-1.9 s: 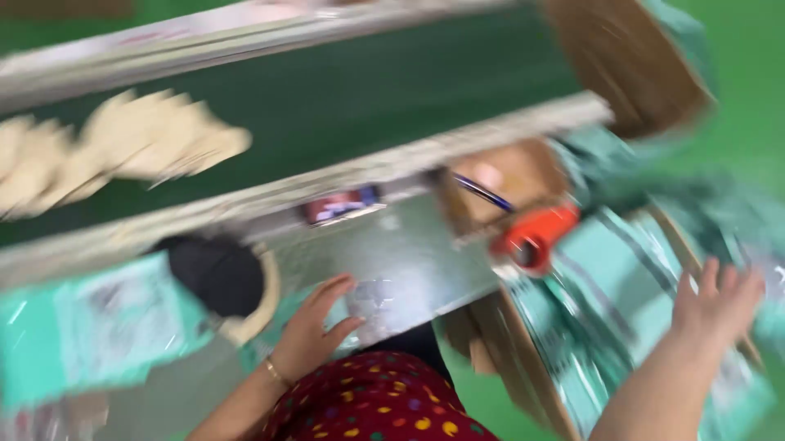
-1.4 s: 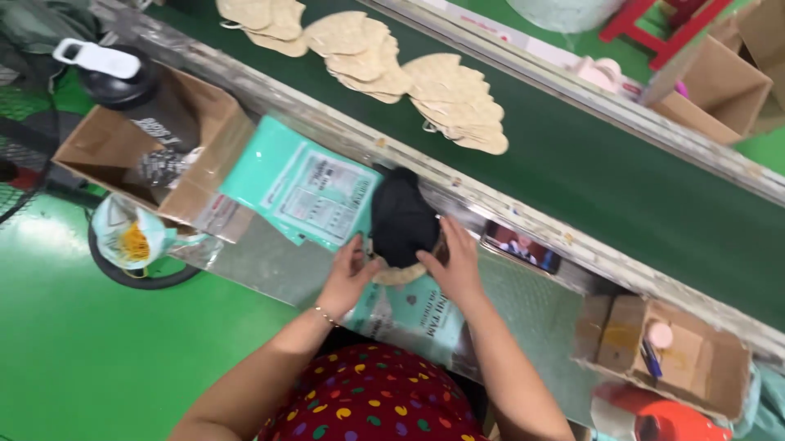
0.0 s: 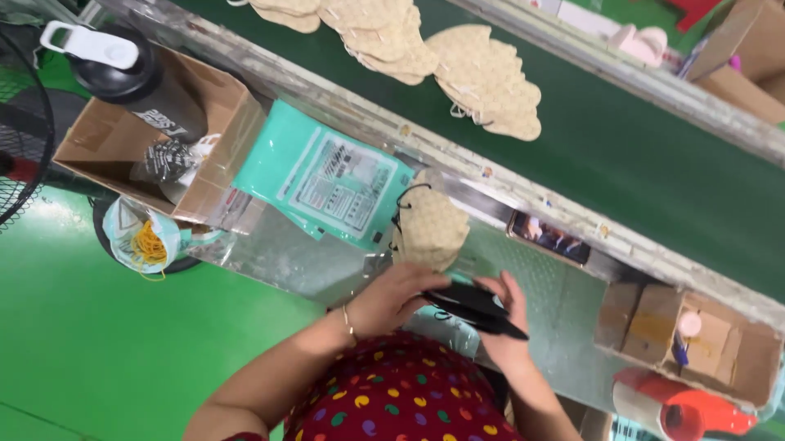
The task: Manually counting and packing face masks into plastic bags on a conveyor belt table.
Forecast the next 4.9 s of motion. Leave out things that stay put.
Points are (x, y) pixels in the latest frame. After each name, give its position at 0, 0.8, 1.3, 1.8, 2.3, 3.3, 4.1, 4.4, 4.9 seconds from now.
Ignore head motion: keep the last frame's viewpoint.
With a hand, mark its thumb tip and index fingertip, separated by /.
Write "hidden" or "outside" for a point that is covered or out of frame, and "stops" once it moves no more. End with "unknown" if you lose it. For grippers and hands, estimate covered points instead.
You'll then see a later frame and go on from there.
bunch of black masks: (476, 309) (488, 285) (545, 274) outside hidden hidden hidden hidden hidden
black mask: hidden hidden (447, 255) (435, 262) (340, 233) (337, 226) (363, 212) (438, 223) outside
beige masks with black loops: (429, 224) (429, 224) (429, 224) (429, 224) (426, 232) (433, 248) (635, 300) (778, 370) (766, 362)
left hand: (424, 306)/(440, 277) (436, 292)/(431, 275) (419, 253)/(423, 243) (403, 264)/(404, 260) (327, 265)/(319, 254) (325, 257)/(322, 248) (348, 239)/(345, 226) (411, 246)/(410, 235) (488, 326)/(501, 311)
right hand: (469, 312)/(503, 275) (489, 298)/(491, 281) (556, 286)/(557, 270) outside (456, 235)/(463, 206) (439, 260)/(461, 234) (606, 322)/(699, 345) (726, 368)/outside outside

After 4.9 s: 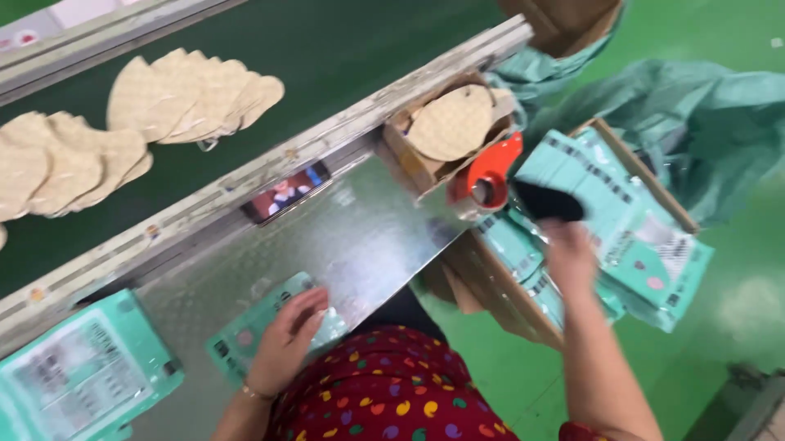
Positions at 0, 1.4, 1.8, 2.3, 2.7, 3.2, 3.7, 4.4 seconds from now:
beige masks with black loops: hidden hidden (357, 240) (353, 242) (371, 288) (534, 114) (469, 135) (454, 140)
stack of beige masks: (190, 96) (344, 225) (304, 224) (284, 227) (285, 243) (276, 257) (279, 259) (283, 289)
left hand: (321, 319)/(323, 294) (339, 227)/(357, 211) (316, 289)/(321, 263) (297, 278)/(310, 261) (266, 278)/(290, 259) (258, 296)/(267, 276) (254, 289)/(269, 274) (269, 316)/(251, 295)
right hand: (541, 241)/(545, 230) (367, 246)/(376, 206) (352, 253)/(344, 229) (358, 245)/(357, 220) (355, 298)/(363, 282) (516, 140)/(543, 122) (422, 168)/(455, 118) (312, 295)/(304, 262)

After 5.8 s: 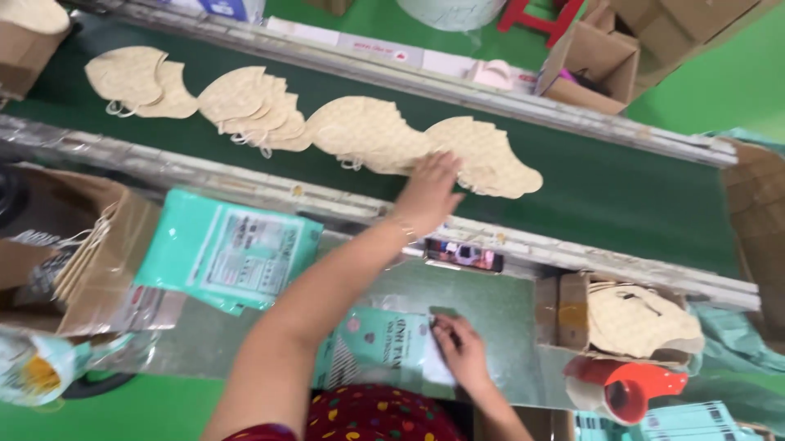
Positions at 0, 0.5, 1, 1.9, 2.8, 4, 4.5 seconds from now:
stack of beige masks: (485, 157) (481, 297) (403, 316) (353, 318) (394, 314) (399, 310) (363, 338)
teal plastic bag: hidden hidden hidden hidden (237, 243) (353, 325) (356, 324)
left hand: (456, 196)/(455, 160) (458, 278)/(480, 268) (380, 336)/(385, 280) (331, 331)/(336, 314) (287, 268)/(285, 247) (351, 283)/(349, 282) (371, 297)/(363, 294)
right hand: (436, 330)/(437, 316) (472, 307)/(515, 277) (389, 340)/(420, 292) (457, 288)/(498, 265) (384, 333)/(380, 309) (390, 329)/(386, 308) (383, 339)/(388, 329)

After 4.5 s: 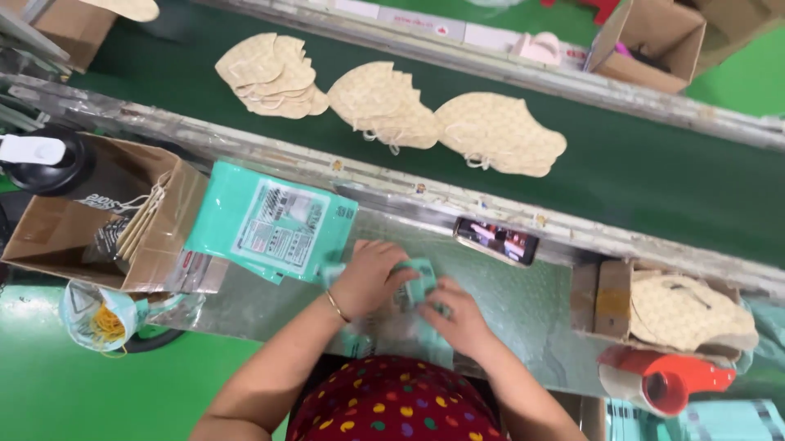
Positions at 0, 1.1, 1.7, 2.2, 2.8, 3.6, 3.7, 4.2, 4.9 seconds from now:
stack of beige masks: (399, 312) (670, 213) stops
stack of beige masks: (500, 132) (500, 132) (500, 132) (500, 132) (531, 132) (449, 293) (457, 287) (446, 300) (442, 296)
stack of teal plastic bags: (272, 222) (276, 237) (284, 263) (257, 260) (263, 251) stops
teal plastic bag: (390, 300) (653, 202) stops
left hand: (410, 271)/(401, 268) (257, 219)/(242, 200) (279, 252)/(273, 213) (243, 259)/(224, 246) (504, 186)/(507, 145) (427, 330)/(428, 252) (428, 326)/(432, 247) (424, 317)/(433, 246) (308, 230)/(307, 215)
right hand: (420, 313)/(425, 303) (586, 255)/(581, 243) (512, 281)/(505, 274) (499, 282)/(493, 274) (467, 299)/(467, 293) (438, 321)/(475, 271) (445, 313)/(470, 273) (440, 324)/(478, 268) (427, 310)/(427, 284)

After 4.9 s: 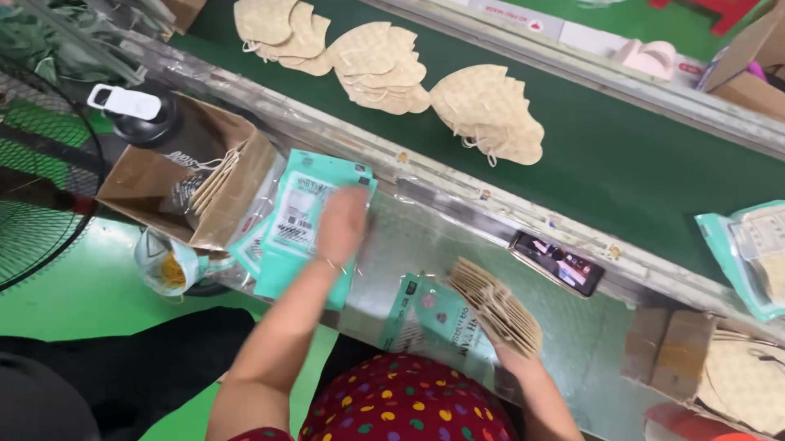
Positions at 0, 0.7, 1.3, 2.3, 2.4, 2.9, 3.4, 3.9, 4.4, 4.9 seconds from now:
stack of beige masks: (495, 306) (494, 321) (520, 288) (466, 307) (469, 318) (485, 314) outside stops
stack of beige masks: (487, 113) (487, 113) (487, 113) (487, 113) (487, 113) (487, 113) (598, 149) (561, 309) (483, 320) (506, 300)
teal plastic bag: (321, 214) (386, 205) (458, 239) (480, 289) (484, 304) (496, 304) outside stops
left hand: (370, 212)/(372, 198) (388, 219)/(388, 213) (445, 290)/(467, 284) (481, 257)/(476, 250) (487, 281)/(479, 270) (490, 280)/(487, 270) (602, 184)/(599, 146) (516, 309)/(546, 263) (454, 313)/(474, 286) (340, 187)/(334, 182)
right hand: (472, 315)/(476, 289) (497, 311)/(489, 302) (484, 300)/(487, 285) (487, 313)/(486, 302) (495, 306)/(504, 285) (498, 304)/(501, 302) (637, 304)/(624, 287) (532, 311)/(555, 281) (469, 321)/(488, 284) (485, 310)/(496, 286)

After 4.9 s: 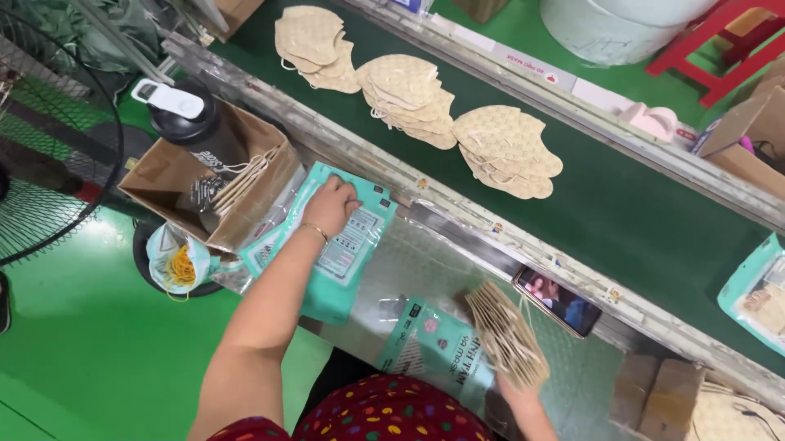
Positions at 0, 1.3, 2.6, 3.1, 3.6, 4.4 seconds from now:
stack of beige masks: (507, 334) (508, 346) (457, 329) (478, 344) (486, 337) (757, 316)
stack of beige masks: (507, 149) (507, 149) (507, 149) (507, 149) (507, 149) (600, 277)
teal plastic bag: (337, 235) (341, 232) (453, 315) (475, 336) (486, 330) (763, 302)
left hand: (359, 203)/(353, 197) (363, 199)/(359, 188) (506, 292)/(493, 281) (504, 322)/(502, 318) (516, 316)/(502, 305) (595, 274)/(614, 275)
right hand: (485, 343)/(498, 319) (496, 344)/(510, 323) (486, 340)/(483, 333) (501, 329)/(502, 323) (511, 338)/(515, 337) (603, 349)/(655, 346)

